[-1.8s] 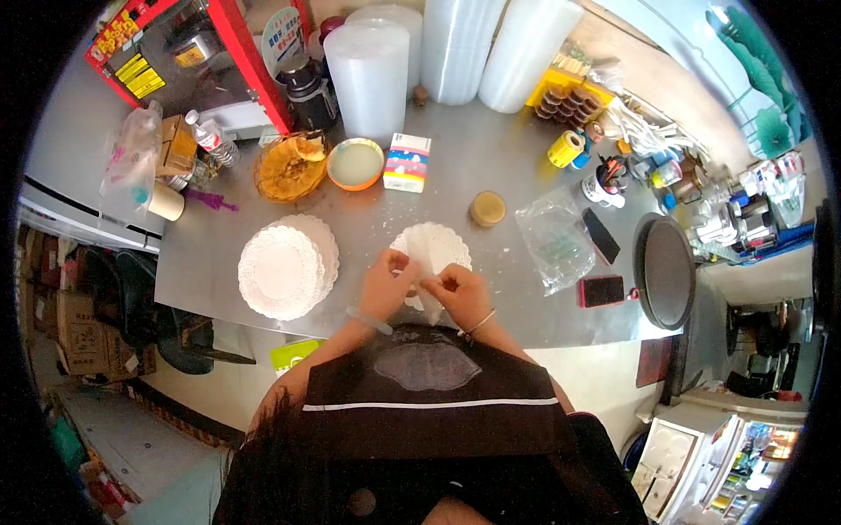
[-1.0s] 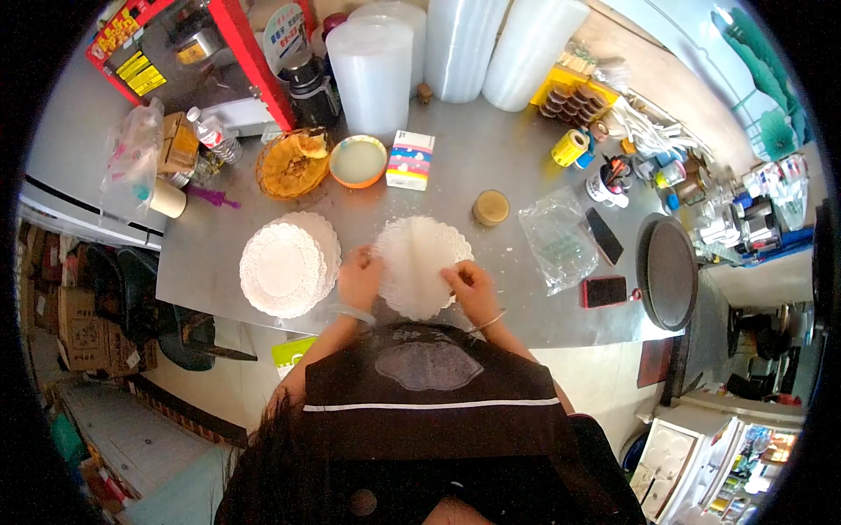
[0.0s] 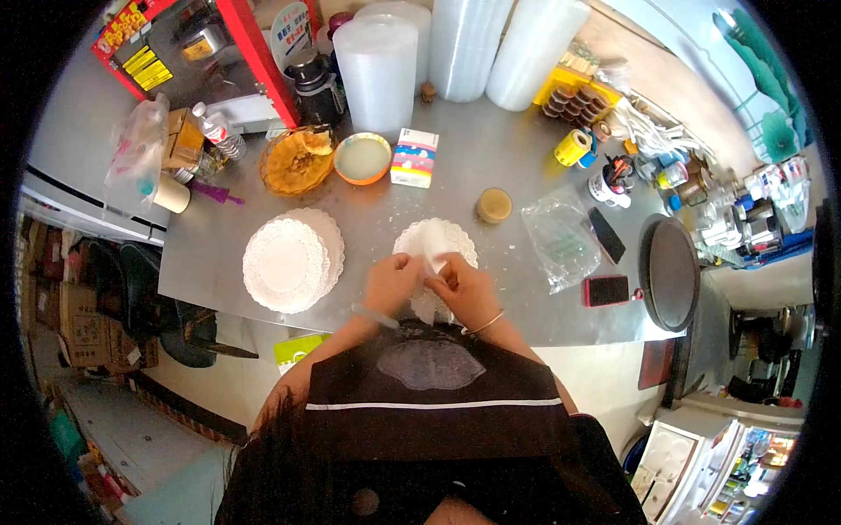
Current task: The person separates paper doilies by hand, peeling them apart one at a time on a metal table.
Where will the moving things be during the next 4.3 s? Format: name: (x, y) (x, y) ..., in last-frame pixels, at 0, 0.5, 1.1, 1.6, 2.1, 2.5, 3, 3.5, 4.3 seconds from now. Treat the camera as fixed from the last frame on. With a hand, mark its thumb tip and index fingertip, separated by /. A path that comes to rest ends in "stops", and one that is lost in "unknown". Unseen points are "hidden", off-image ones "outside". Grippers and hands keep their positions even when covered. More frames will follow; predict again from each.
bunch of white paper doilies: (430, 270) (422, 282) (426, 269) (427, 269) (423, 258) (421, 253) (423, 244) (417, 248) (426, 265)
left hand: (417, 258)/(414, 273) (409, 262)/(414, 274) (420, 263)/(424, 275) (421, 263)/(414, 262) (410, 260)/(406, 259) (342, 250)/(344, 229) (423, 259)/(420, 263) (338, 250)/(340, 228) (410, 253)/(401, 264)
right hand: (431, 281)/(439, 269) (443, 282)/(419, 263) (444, 280)/(436, 268) (445, 272)/(457, 274) (429, 274)/(436, 273) (506, 246)/(512, 253) (425, 280)/(427, 268) (500, 250)/(501, 250) (433, 269)/(434, 270)

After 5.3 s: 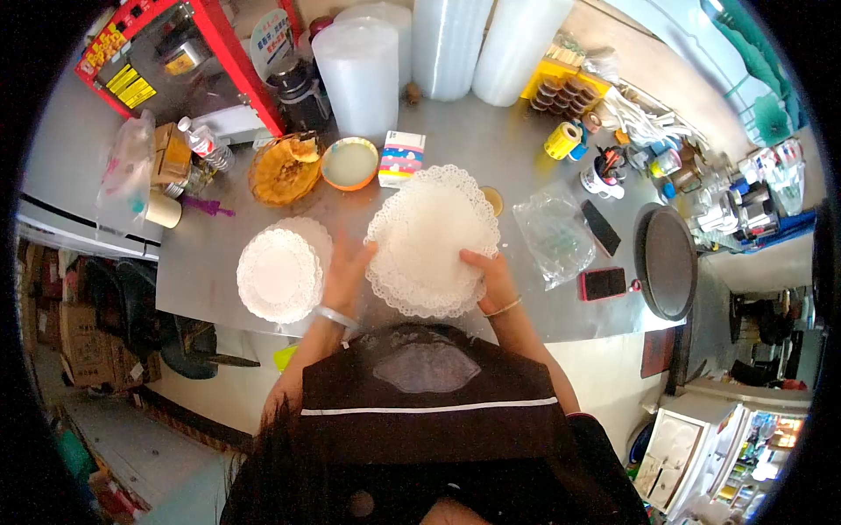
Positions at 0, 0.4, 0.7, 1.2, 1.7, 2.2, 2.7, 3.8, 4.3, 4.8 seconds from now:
bunch of white paper doilies: (431, 241) (416, 247) (413, 256) (405, 241) (265, 275) stops
bunch of white paper doilies: (410, 281) (410, 281) (410, 281) (410, 281) (410, 281) (426, 272) (448, 230) (407, 240) (423, 260) (412, 234)
left hand: (370, 248)/(354, 227) (389, 260)/(394, 241) (391, 276)/(396, 260) (377, 279)/(379, 274) (260, 310)/(241, 307) (393, 287)/(394, 295) (391, 263)/(400, 256) (343, 252)/(343, 245) (388, 260)/(379, 272) (372, 235)/(370, 259)
right hand: (463, 256)/(460, 235) (456, 246)/(454, 227) (451, 255)/(453, 226) (452, 270)/(452, 243) (431, 299)/(429, 280) (438, 288)/(438, 286) (473, 254)/(455, 262) (460, 256)/(459, 266) (405, 289)/(406, 271) (481, 204)/(491, 199)

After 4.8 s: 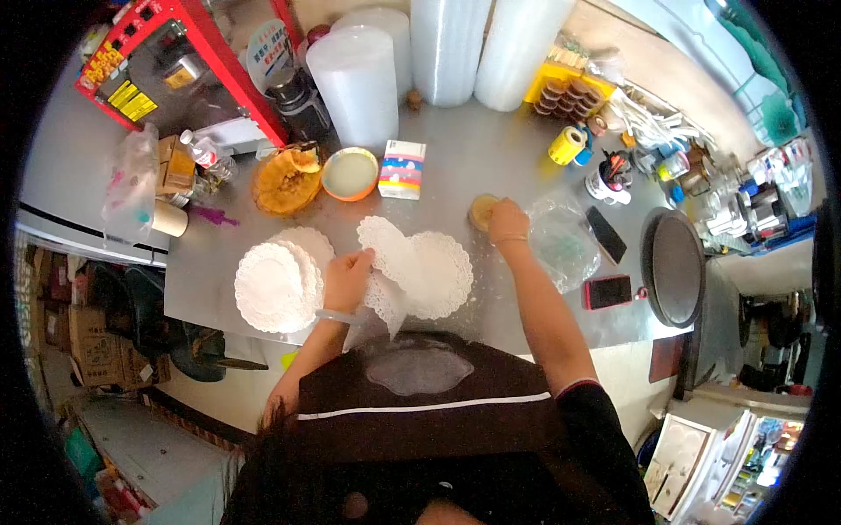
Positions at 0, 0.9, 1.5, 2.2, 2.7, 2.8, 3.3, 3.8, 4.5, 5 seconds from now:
bunch of white paper doilies: (385, 269) (253, 334) (218, 381) (338, 521) (514, 499) (530, 488) (496, 487) (469, 403) (499, 468) (502, 464)
left hand: (369, 249)/(368, 272) (397, 278)/(395, 274) (394, 264)/(397, 278) (385, 295)/(389, 312) (436, 320)/(433, 318) (438, 319)/(433, 316) (430, 293)/(424, 300) (368, 298)/(378, 307) (429, 304)/(439, 291) (423, 311)/(420, 302)
right hand: (482, 214)/(492, 208) (443, 266)/(447, 263) (408, 288)/(416, 286) (437, 308)/(439, 289) (475, 300)/(485, 293) (476, 296)/(489, 290) (443, 326)/(448, 319) (513, 241)/(509, 230) (442, 310)/(444, 292) (463, 285)/(471, 281)

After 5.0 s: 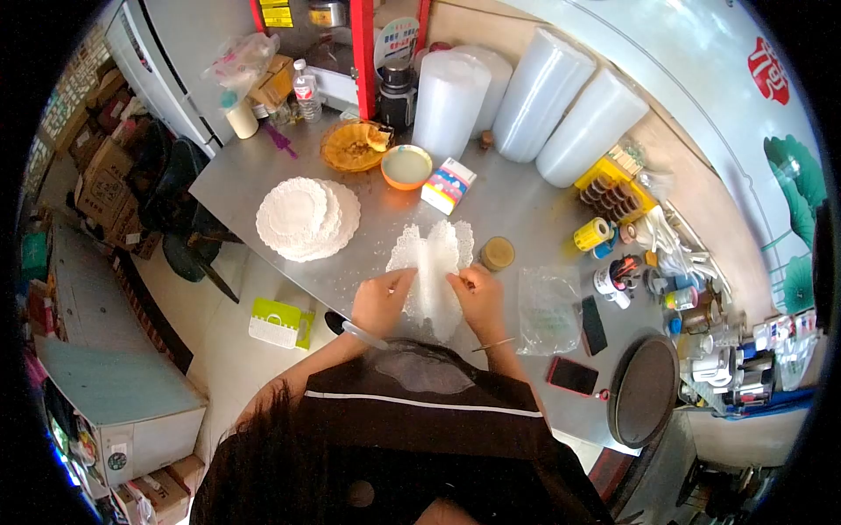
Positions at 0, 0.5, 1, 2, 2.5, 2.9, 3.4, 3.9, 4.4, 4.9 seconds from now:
bunch of white paper doilies: (432, 274) (430, 288) (433, 297) (430, 304) (420, 273) (429, 272) (426, 270) (436, 271) (423, 281) (424, 262)
left hand: (410, 278)/(410, 274) (424, 279)/(421, 276) (431, 291)/(422, 281) (422, 295)/(422, 288) (326, 255)/(317, 218) (427, 297)/(426, 266) (406, 291)/(415, 265) (417, 296)/(419, 277) (400, 276)/(398, 276) (422, 305)/(444, 285)
right hand: (452, 278)/(459, 281) (425, 294)/(429, 292) (434, 285)/(441, 281) (429, 286)/(433, 290) (494, 272)/(496, 278) (436, 275)/(443, 277) (444, 272)/(449, 258) (451, 259)/(447, 254) (454, 268)/(463, 241) (453, 268)/(449, 258)

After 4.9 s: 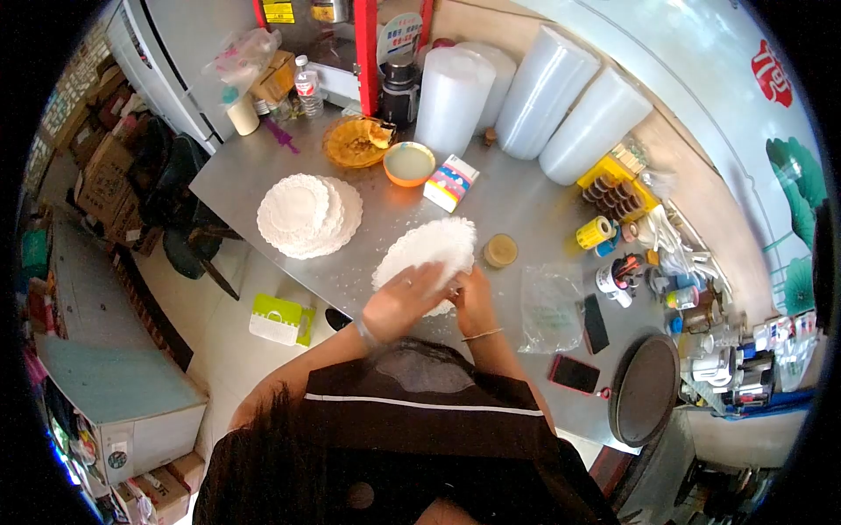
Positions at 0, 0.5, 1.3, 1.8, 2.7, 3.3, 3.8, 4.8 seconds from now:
bunch of white paper doilies: (427, 260) (427, 264) (407, 259) (298, 212) (310, 211) stops
bunch of white paper doilies: (421, 263) (421, 263) (421, 263) (421, 263) (430, 265) (433, 273) (431, 270) (438, 271)
left hand: (425, 303)/(448, 283) (427, 320)/(449, 308) (380, 271)/(380, 256) (264, 213)/(230, 221) (385, 288)/(386, 294) (396, 286)/(401, 289) (387, 285)/(395, 286) (437, 308)/(430, 269)
right hand: (456, 266)/(452, 256) (458, 278)/(451, 271) (459, 262)/(458, 247) (435, 302)/(435, 285) (434, 307)/(434, 301) (470, 283)/(478, 278) (458, 292)/(454, 304) (442, 289)/(450, 303)

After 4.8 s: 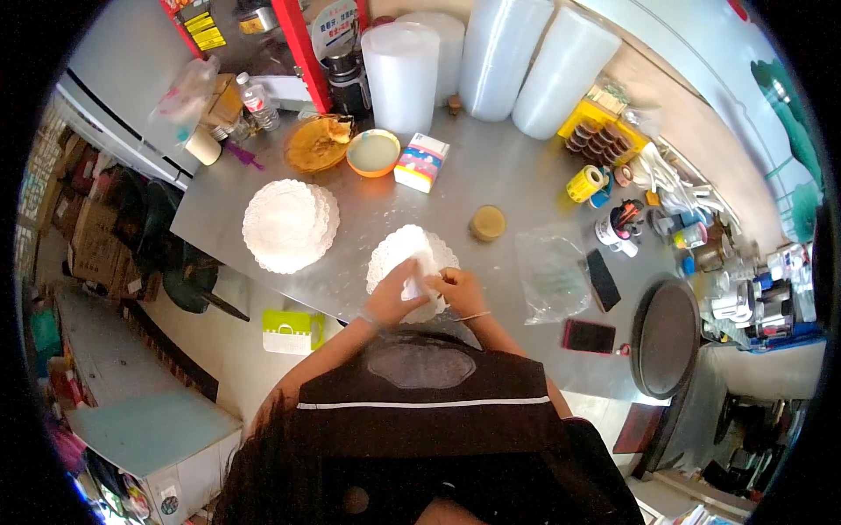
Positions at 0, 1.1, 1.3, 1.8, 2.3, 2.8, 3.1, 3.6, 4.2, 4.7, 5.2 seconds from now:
bunch of white paper doilies: (411, 269) (387, 260) (395, 260) (401, 240) (406, 269) (401, 271) (405, 284) (402, 259) (397, 280) (387, 268) (412, 272)
left hand: (428, 299)/(414, 260) (353, 250)/(350, 261) (357, 254)/(355, 260) (425, 296)/(427, 284) (397, 281)/(394, 271) (397, 271)/(404, 274) (380, 277)/(387, 278) (370, 269)/(359, 242) (372, 268)/(373, 267) (310, 267)/(313, 269) (400, 274)/(395, 268)
right hand: (429, 279)/(441, 291) (486, 222)/(498, 221) (480, 220)/(493, 220) (436, 256)/(441, 260) (428, 272)/(446, 272) (402, 292)/(418, 290) (421, 279)/(420, 281) (409, 281)/(406, 268) (414, 275)/(427, 271) (459, 251)/(460, 256) (416, 271)/(432, 267)

